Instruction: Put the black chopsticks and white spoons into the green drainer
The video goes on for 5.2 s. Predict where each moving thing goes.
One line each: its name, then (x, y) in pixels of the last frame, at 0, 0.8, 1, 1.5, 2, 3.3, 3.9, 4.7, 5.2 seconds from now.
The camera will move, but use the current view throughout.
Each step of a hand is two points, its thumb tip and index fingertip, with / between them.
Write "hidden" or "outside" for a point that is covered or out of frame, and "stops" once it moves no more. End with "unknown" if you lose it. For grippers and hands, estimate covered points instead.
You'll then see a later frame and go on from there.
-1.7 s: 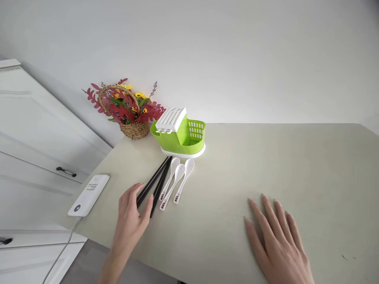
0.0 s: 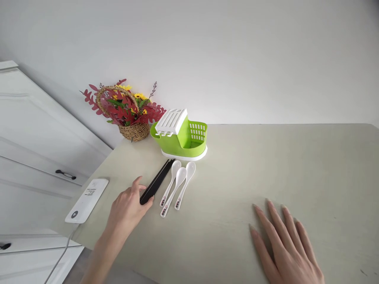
bunch of black chopsticks: (156, 182) (157, 181) (158, 181) (157, 181) (157, 182) (147, 180) (208, 199) (236, 199) (238, 199)
left hand: (149, 195)/(142, 179) (148, 197)/(145, 185) (148, 197)/(145, 185) (146, 197)/(145, 187) (145, 196)/(146, 187) (140, 195)/(140, 190) (201, 215)/(202, 217) (228, 222)/(229, 203) (227, 226)/(231, 207)
right hand: (257, 243)/(257, 210) (257, 242)/(260, 210) (257, 242)/(259, 210) (256, 244)/(258, 211) (258, 244)/(259, 212) (256, 241)/(260, 209) (255, 237)/(259, 207) (253, 231)/(258, 203) (249, 231)/(254, 202)

